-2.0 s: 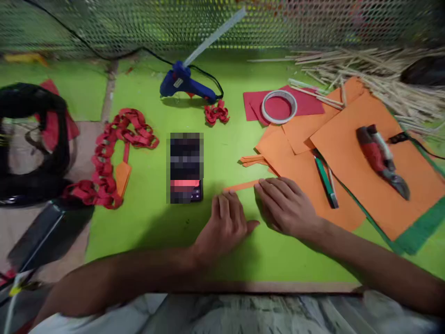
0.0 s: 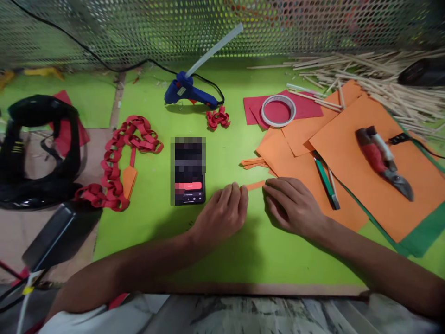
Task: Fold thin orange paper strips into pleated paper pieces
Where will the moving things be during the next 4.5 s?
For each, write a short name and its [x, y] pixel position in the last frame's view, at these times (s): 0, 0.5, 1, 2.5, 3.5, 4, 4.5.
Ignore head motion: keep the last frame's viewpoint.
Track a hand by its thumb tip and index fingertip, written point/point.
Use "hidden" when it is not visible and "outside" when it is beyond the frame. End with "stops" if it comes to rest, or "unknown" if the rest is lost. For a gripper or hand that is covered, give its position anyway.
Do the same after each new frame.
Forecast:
orange paper strip: [250, 186] [252, 189] [252, 194] [255, 191] [254, 209] [263, 189] [259, 198]
left hand: [238, 199]/[245, 187] [242, 202]/[251, 191] [242, 204]/[247, 194] [254, 224]/[257, 204] [253, 203]/[260, 187] [252, 185]/[256, 171] [251, 192]/[259, 192]
right hand: [269, 201]/[262, 190] [268, 203]/[258, 185] [267, 204]/[258, 193] [267, 204]/[258, 194] [263, 208]/[258, 196] [280, 198]/[280, 177] [276, 201]/[265, 194]

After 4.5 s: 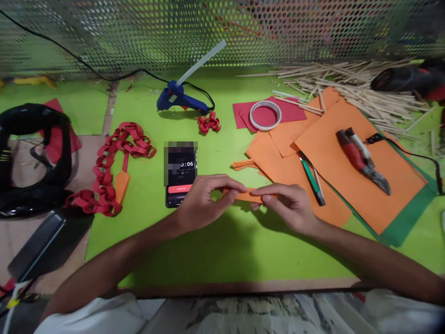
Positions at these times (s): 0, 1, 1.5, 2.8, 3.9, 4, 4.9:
orange paper strip: [248, 197] [244, 173] [244, 181] [244, 183] [247, 168] [247, 167] [247, 185]
left hand: [241, 192]/[248, 192] [243, 181]/[245, 166] [243, 187]/[248, 175] [246, 187]/[249, 184] [233, 168]/[230, 171] [233, 168]/[229, 170] [244, 187]/[245, 189]
right hand: [264, 199]/[253, 193] [257, 181]/[257, 168] [256, 185]/[254, 172] [253, 187]/[251, 180] [265, 170]/[267, 168] [267, 169]/[268, 166] [253, 193]/[250, 194]

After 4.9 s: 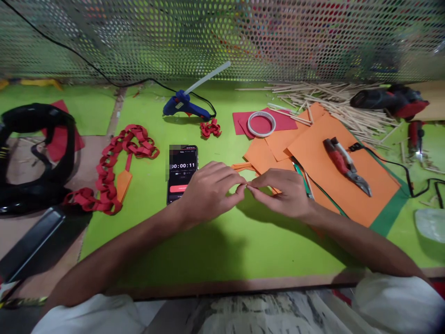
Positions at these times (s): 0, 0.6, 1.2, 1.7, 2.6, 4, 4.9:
orange paper strip: [246, 184] [240, 174] [248, 182] [248, 182] [249, 181] [244, 173] [243, 197]
left hand: [244, 185]/[245, 187] [219, 158]/[223, 154] [244, 189]/[242, 189] [243, 187]/[245, 185] [242, 186]/[244, 182] [248, 176]/[241, 163] [245, 187]/[249, 165]
right hand: [252, 190]/[249, 192] [260, 183]/[259, 184] [254, 186]/[252, 185] [253, 190]/[252, 190] [259, 187]/[254, 186] [250, 185]/[251, 185] [247, 180]/[250, 186]

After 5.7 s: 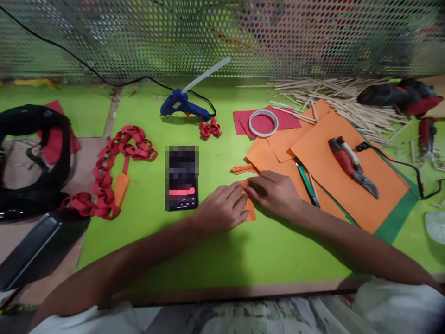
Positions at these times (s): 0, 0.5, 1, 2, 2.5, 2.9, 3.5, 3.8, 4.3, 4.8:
left hand: [250, 211]/[247, 196] [250, 213]/[246, 192] [248, 213]/[245, 194] [245, 202]/[244, 192] [244, 205]/[245, 194] [251, 210]/[245, 193] [250, 211]/[245, 192] [249, 210]/[245, 192] [248, 210]/[245, 192] [246, 207]/[245, 194]
right hand: [248, 187]/[252, 185] [248, 189]/[250, 184] [250, 190]/[249, 183] [252, 196]/[245, 188] [250, 190]/[248, 184] [251, 187]/[249, 184] [251, 191]/[250, 182] stops

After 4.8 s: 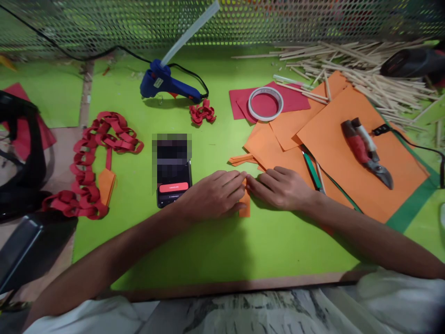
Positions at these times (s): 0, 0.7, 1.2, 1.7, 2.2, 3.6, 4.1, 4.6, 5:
left hand: [245, 202]/[244, 188] [242, 197]/[245, 180] [239, 196]/[246, 185] [241, 196]/[245, 184] [238, 196]/[245, 183] [242, 199]/[245, 181] [243, 200]/[246, 179] [244, 198]/[246, 175] [242, 200]/[243, 176]

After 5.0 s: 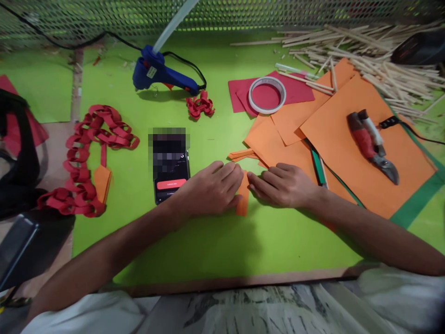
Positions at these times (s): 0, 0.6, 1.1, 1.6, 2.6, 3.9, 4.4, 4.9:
left hand: [242, 196]/[243, 172] [241, 195]/[246, 175] [242, 195]/[245, 176] [241, 195]/[246, 177] [239, 180]/[242, 173] [242, 182]/[244, 180] [242, 181]/[241, 181] [243, 180]/[239, 181]
right hand: [253, 186]/[250, 177] [254, 187]/[252, 178] [252, 185]/[248, 172] [252, 190]/[252, 180] [248, 195]/[247, 183] [248, 195]/[248, 188] stops

